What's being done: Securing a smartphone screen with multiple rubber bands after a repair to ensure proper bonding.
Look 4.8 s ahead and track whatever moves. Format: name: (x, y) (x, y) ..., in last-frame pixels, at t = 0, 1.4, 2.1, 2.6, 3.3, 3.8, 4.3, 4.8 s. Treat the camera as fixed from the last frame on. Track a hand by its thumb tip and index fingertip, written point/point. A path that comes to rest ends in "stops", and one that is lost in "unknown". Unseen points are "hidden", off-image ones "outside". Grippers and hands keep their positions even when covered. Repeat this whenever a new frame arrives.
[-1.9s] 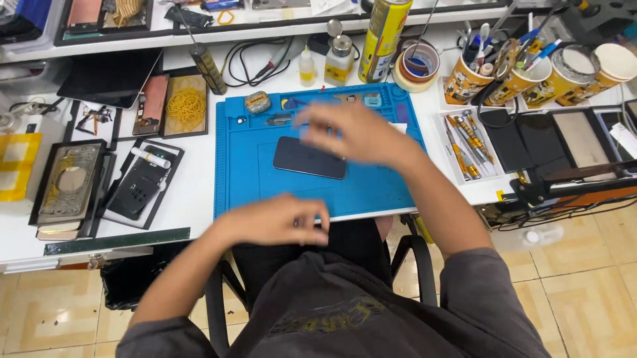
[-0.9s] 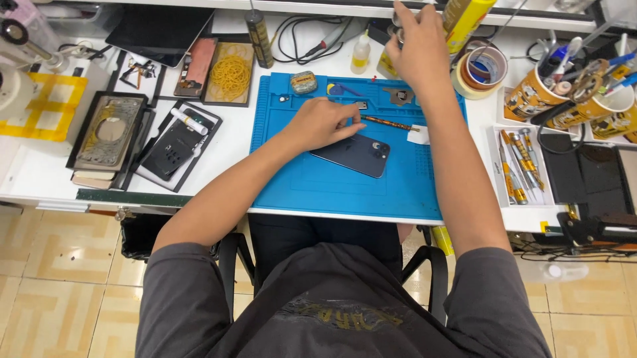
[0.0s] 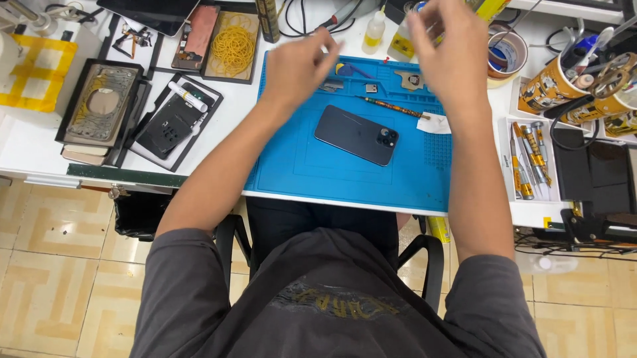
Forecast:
dark blue smartphone: (356, 135) (369, 97) (391, 68) (392, 65) (395, 54) (380, 63) (373, 70) (374, 81)
shallow tray of yellow rubber bands: (232, 46) (241, 46) (235, 48) (267, 101) (316, 147) stops
left hand: (340, 45)/(328, 54) (248, 54)/(241, 39) (253, 84)/(235, 63) (300, 143)/(292, 145) (354, 139)/(344, 126) (328, 136)/(329, 134) (333, 134)/(332, 133) (331, 113)/(332, 112)
right hand: (409, 19)/(420, 23) (371, 82)/(361, 60) (407, 48)/(396, 44) (409, 46)/(398, 40) (414, 42)/(407, 36) (395, 49)/(390, 35) (389, 53)/(383, 42) (385, 56)/(375, 59)

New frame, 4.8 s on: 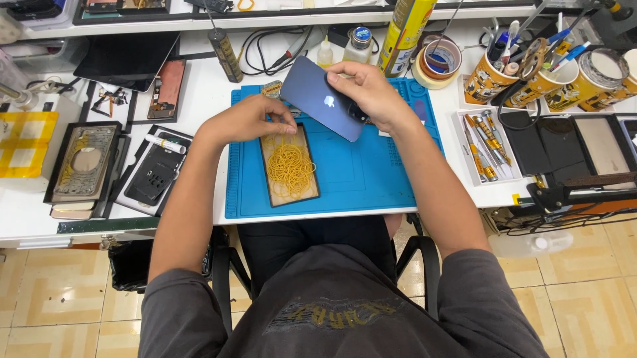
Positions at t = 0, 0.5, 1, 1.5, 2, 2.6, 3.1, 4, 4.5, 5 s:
dark blue smartphone: (324, 98) (325, 105) (325, 107) (309, 131) (311, 120) (335, 145) (337, 110) (323, 106) (317, 107) (315, 110)
yellow rubber band: (287, 137) (284, 134) (286, 127) (294, 93) (299, 91) (344, 145) (337, 114) (319, 111) (316, 114) (322, 114)
left hand: (294, 132)/(296, 131) (287, 127)/(287, 128) (290, 123)/(287, 124) (292, 87)/(295, 84) (281, 76)/(277, 52) (298, 80)/(296, 119) (309, 96)/(317, 87) (316, 124)/(312, 71) (320, 133)/(313, 81) (324, 142)/(319, 76)
right hand: (328, 76)/(321, 80) (324, 85)/(317, 81) (325, 85)/(316, 81) (307, 115)/(293, 105) (311, 101)/(314, 105) (322, 127)/(315, 111) (333, 87)/(328, 86) (327, 87)/(325, 77) (328, 68)/(320, 71) (343, 59)/(331, 82)

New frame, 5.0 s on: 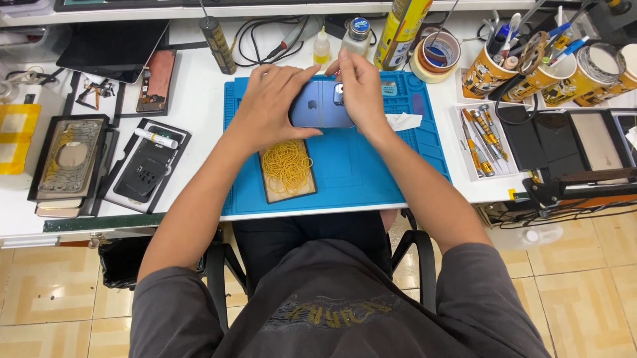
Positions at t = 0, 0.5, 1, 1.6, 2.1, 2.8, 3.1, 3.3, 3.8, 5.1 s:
dark blue smartphone: (313, 103) (314, 115) (314, 112) (311, 108) (308, 109) (325, 64) (323, 67) (321, 70) (315, 94) (327, 96)
yellow rubber band: (320, 107) (321, 120) (326, 116) (330, 111) (324, 115) (340, 85) (338, 89) (337, 92) (337, 112) (349, 112)
yellow rubber band: hidden hidden hidden hidden hidden hidden (296, 150) (286, 139) (283, 129) (280, 71)
left hand: (322, 137)/(317, 68) (330, 140)/(330, 91) (329, 139)/(327, 87) (326, 136)/(322, 82) (323, 138)/(326, 82) (297, 175)/(303, 158) (295, 147)/(301, 147) (289, 136)/(291, 137) (286, 122)/(287, 124) (271, 60)/(280, 73)
right hand: (343, 51)/(329, 74) (334, 63)/(321, 83) (332, 65)/(329, 84) (341, 55)/(330, 72) (335, 60)/(320, 82) (340, 53)/(334, 50) (337, 56)/(333, 54) (335, 57)/(332, 54) (322, 75)/(320, 75) (328, 74)/(332, 78)

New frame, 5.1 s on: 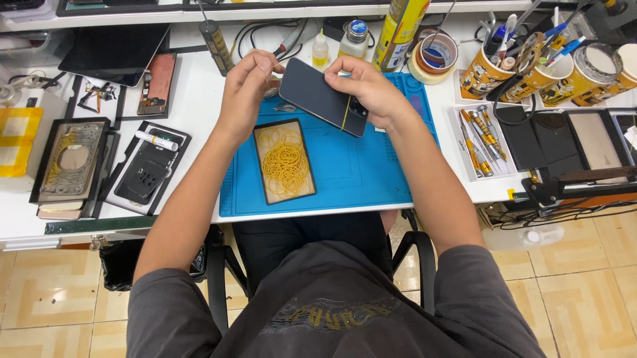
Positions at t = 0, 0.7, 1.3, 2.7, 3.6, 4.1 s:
dark blue smartphone: (324, 97) (356, 50) (334, 123) (319, 95) (311, 99) (306, 110)
yellow rubber band: (346, 112) (369, 79) (357, 128) (342, 97) (334, 103) (327, 115)
yellow rubber band: (278, 73) (351, 103) (331, 126) (313, 96) (314, 99) (317, 111)
left hand: (268, 62)/(277, 74) (346, 145)/(340, 149) (302, 87)/(311, 98) (316, 122)/(306, 71) (311, 125)/(308, 73) (321, 130)/(319, 84)
right hand: (325, 75)/(329, 80) (374, 29)/(354, 44) (321, 97)/(311, 96) (333, 55)/(336, 77) (332, 57)/(324, 74) (326, 70)/(316, 73)

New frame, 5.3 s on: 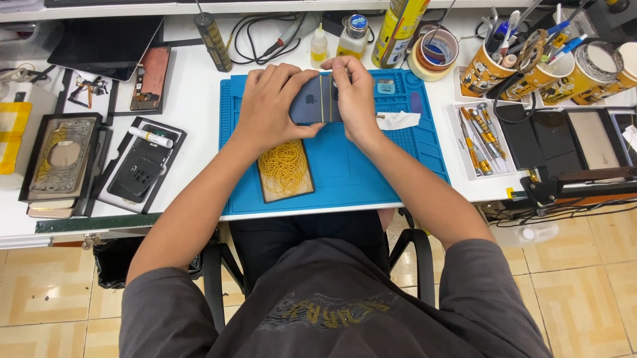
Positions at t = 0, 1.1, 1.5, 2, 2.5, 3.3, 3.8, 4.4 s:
dark blue smartphone: (310, 100) (306, 104) (306, 104) (305, 105) (315, 91) (330, 67) (324, 75) (315, 120)
yellow rubber band: (330, 101) (326, 105) (325, 106) (325, 104) (336, 91) (336, 94) (340, 98) (337, 130)
yellow rubber band: (321, 100) (325, 105) (324, 106) (324, 104) (335, 91) (335, 91) (339, 97) (336, 130)
yellow rubber band: hidden hidden hidden hidden hidden (298, 148) (278, 127) (298, 83)
left hand: (324, 124)/(314, 73) (329, 129)/(317, 72) (326, 127)/(323, 76) (330, 128)/(322, 76) (314, 118)/(301, 61) (294, 154)/(293, 151) (290, 129)/(290, 129) (294, 76)/(292, 70)
right hand: (338, 59)/(324, 67) (334, 62)/(320, 68) (332, 63)/(318, 68) (331, 57)/(318, 59) (347, 46)/(333, 47) (338, 54)/(331, 54) (336, 56)/(328, 37) (311, 103)/(297, 78)

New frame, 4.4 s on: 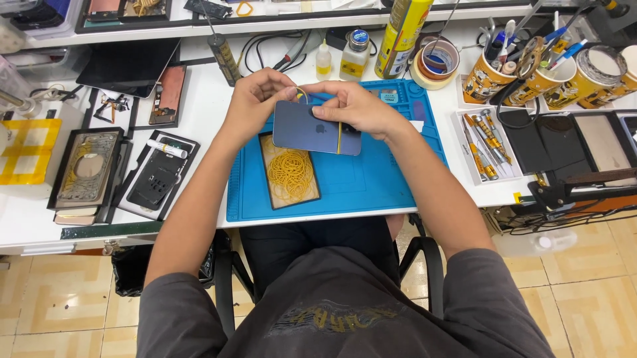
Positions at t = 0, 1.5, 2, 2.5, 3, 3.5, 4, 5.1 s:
dark blue smartphone: (317, 128) (340, 124) (334, 81) (323, 110) (316, 107) (317, 104) (315, 105) (317, 111)
yellow rubber band: (339, 137) (361, 130) (350, 104) (343, 117) (338, 108) (337, 107) (336, 108) (337, 114)
yellow rubber band: (338, 137) (360, 130) (349, 103) (342, 117) (337, 108) (336, 107) (335, 108) (336, 114)
yellow rubber band: (302, 93) (338, 127) (332, 73) (318, 109) (314, 110) (316, 107) (316, 106) (318, 112)
left hand: (297, 88)/(296, 82) (308, 94)/(321, 105) (300, 93)/(293, 54) (318, 135)/(312, 84) (319, 134)/(309, 86) (317, 135)/(315, 74) (314, 132)/(308, 81) (321, 137)/(318, 86)
right hand: (313, 112)/(300, 90) (330, 95)/(321, 92) (348, 62)/(342, 45) (325, 81)/(319, 86) (333, 69)/(322, 71) (335, 67)/(325, 66) (335, 70)/(327, 68) (336, 76)/(327, 71)

